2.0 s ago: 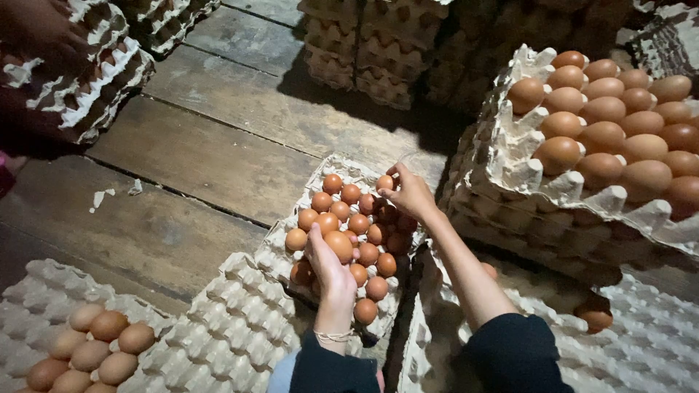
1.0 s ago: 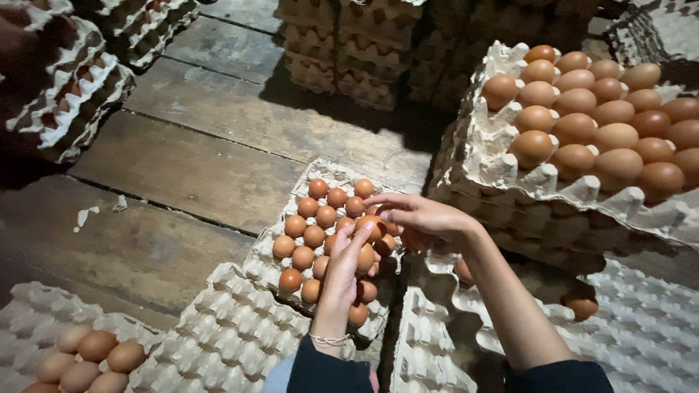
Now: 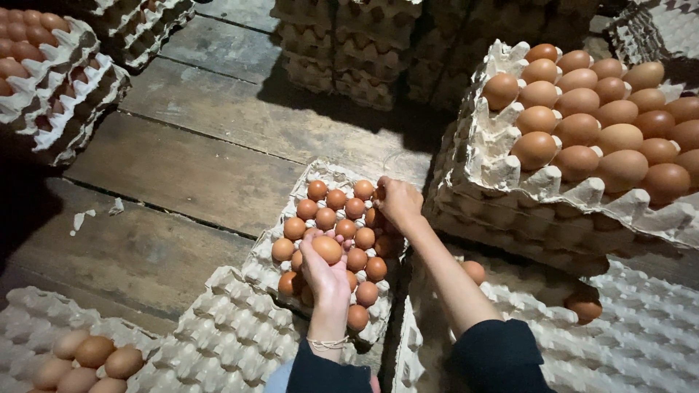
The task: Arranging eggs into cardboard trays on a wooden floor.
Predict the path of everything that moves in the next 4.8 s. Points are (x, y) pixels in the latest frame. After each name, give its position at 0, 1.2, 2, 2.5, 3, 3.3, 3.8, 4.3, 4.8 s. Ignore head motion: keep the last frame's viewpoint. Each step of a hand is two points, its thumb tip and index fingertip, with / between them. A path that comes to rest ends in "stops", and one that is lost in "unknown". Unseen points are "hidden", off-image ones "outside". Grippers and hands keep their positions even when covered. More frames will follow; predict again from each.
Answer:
brown egg: (380, 193) (365, 179) (340, 184) stops
brown egg: (325, 250) (308, 254) (340, 236) (374, 210) (399, 181) (401, 187) (397, 205) (394, 211) (394, 211)
left hand: (309, 228)/(320, 229) (292, 232)/(300, 230) (327, 216)/(325, 216) (312, 224)/(332, 217) (297, 237)/(303, 233) (298, 237)/(304, 232) (299, 237)/(307, 232) (342, 234)/(347, 228) (454, 293)/(455, 271)
right hand: (379, 203)/(381, 188) (361, 182)/(369, 160) (362, 217)/(335, 203) (376, 217)/(370, 194) (401, 172)/(401, 166) (393, 192)/(398, 179) (393, 204)/(403, 195) (514, 278)/(498, 262) (579, 335)/(593, 306)

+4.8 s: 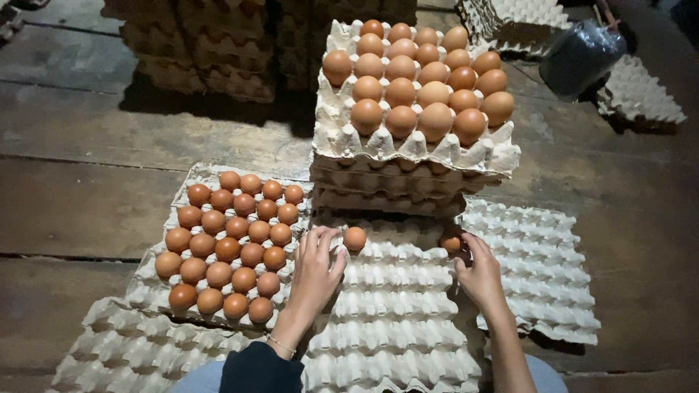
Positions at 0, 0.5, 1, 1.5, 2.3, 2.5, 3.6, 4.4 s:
brown egg: (354, 238) (360, 238) (293, 216) (148, 277) (155, 285) stops
brown egg: (451, 240) (468, 243) (458, 260) (459, 248) (361, 289) (333, 291) (200, 173) (208, 183)
left hand: (344, 253)/(341, 233) (365, 255)/(368, 223) (302, 221)/(293, 205) (156, 285)/(132, 272) (314, 329)/(325, 277) (341, 308)/(336, 282) (212, 172)/(195, 170) (315, 290)/(301, 280)
right hand: (456, 261)/(462, 235) (456, 254)/(480, 235) (448, 259)/(455, 249) (450, 247)/(458, 239) (349, 305)/(357, 277) (351, 298)/(341, 283) (373, 306)/(373, 280) (442, 309)/(464, 292)

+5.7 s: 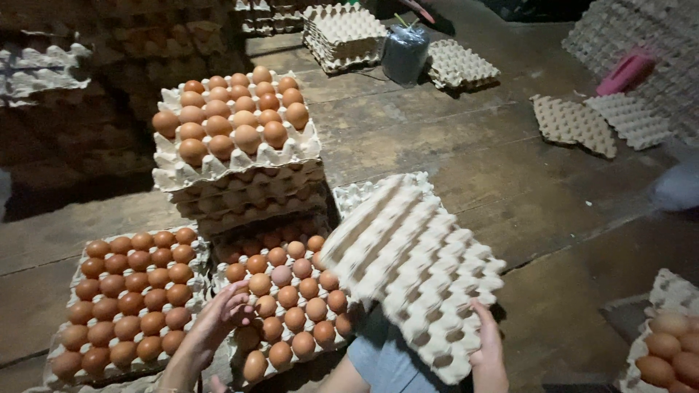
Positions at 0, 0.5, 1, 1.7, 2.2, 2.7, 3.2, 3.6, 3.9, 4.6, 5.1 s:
empty cardboard egg tray: (413, 273) (533, 271) (417, 207) stops
cardboard tray mostly filled with large brown eggs: (232, 122) (232, 122) (232, 122) (246, 141) (243, 134) (243, 127) (236, 124) (270, 235) (279, 269) stops
right hand: (476, 307)/(465, 303) (529, 365)/(534, 355) unknown

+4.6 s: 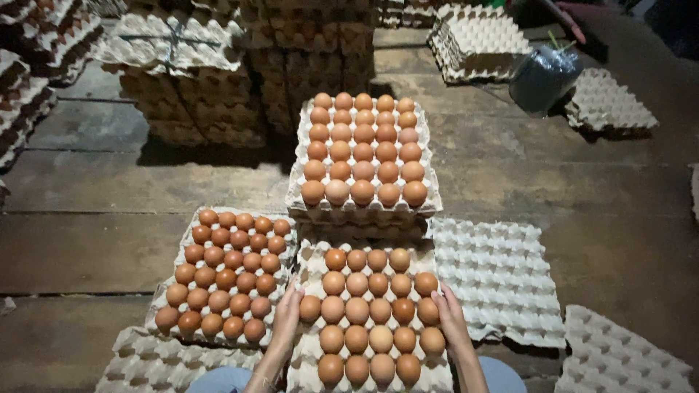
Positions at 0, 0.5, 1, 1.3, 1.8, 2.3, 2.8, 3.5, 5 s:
cardboard tray mostly filled with large brown eggs: (369, 317) (366, 313) (369, 315) (369, 323) (369, 319) (368, 322) (364, 322) (355, 318) (366, 308)
large tan egg: (380, 309) (380, 309) (380, 309) (380, 309) (375, 310) (370, 312) (475, 302) (507, 342) (403, 322)
left hand: (299, 293)/(298, 278) (293, 290)/(304, 296) (285, 285)/(290, 279) (287, 286)/(294, 279) (291, 284)/(292, 281) (290, 285)/(291, 282) (285, 289)/(289, 285) (282, 289)/(282, 287) (294, 295)/(284, 281)
right hand: (437, 294)/(434, 284) (447, 301)/(433, 292) (453, 308)/(449, 293) (422, 319)/(418, 299) (360, 330)/(357, 301) (372, 321)/(369, 295) (464, 303)/(466, 293) (503, 333)/(499, 329) (406, 316)/(405, 303)

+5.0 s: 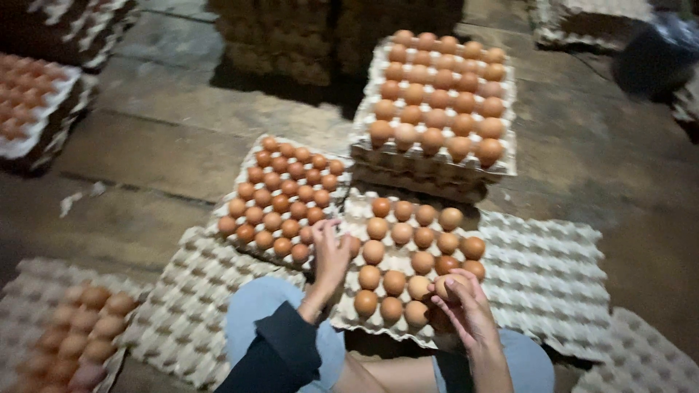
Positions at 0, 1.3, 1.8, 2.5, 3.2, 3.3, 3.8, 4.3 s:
large tan egg: (447, 287) (195, 308) (195, 312) (193, 324) (338, 318) (337, 323) (345, 334) (329, 330)
empty cardboard egg tray: (197, 306) (197, 306) (197, 306) (197, 306) (213, 310) (210, 310) (168, 325) outside
left hand: (347, 237)/(340, 222) (213, 308)/(187, 303) (220, 315)/(176, 310) (218, 321)/(186, 312) (217, 349)/(197, 366) (217, 350)/(203, 367) (158, 350)/(131, 352) outside
right hand: (454, 281)/(453, 270) (340, 291)/(329, 280) (350, 294)/(339, 283) (306, 319)/(301, 295) (335, 318)/(338, 298) (334, 323)/(337, 302) (345, 327)/(338, 312) (328, 322)/(320, 311)

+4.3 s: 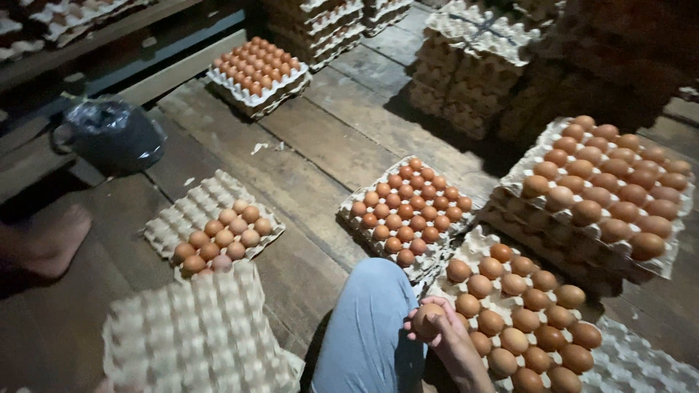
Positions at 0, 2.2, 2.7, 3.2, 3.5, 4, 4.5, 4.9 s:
large tan egg: (428, 320) (448, 312) (448, 307) (429, 266) (439, 270) (449, 268) (415, 237) (329, 226)
empty cardboard egg tray: (191, 338) (227, 274) stops
cardboard tray half filled with pale and brown eggs: (213, 226) (302, 257) (300, 249) stops
pale cream egg: (240, 206) (240, 206) (337, 234) (370, 225) (419, 262) (460, 290) (467, 282) (456, 292)
left hand: (106, 323)/(95, 309) (339, 282)/(340, 278) (333, 244)/(344, 229) (359, 214)/(371, 214) (421, 249)/(413, 248) (458, 271)/(465, 260) (408, 227)/(425, 221) (337, 229)/(325, 218)
right hand: (430, 312)/(422, 303) (453, 304)/(444, 296) (447, 304)/(443, 290) (435, 267)/(418, 258) (449, 275)/(431, 255) (465, 279)/(456, 267) (476, 296)/(462, 269) (466, 314)/(459, 290)

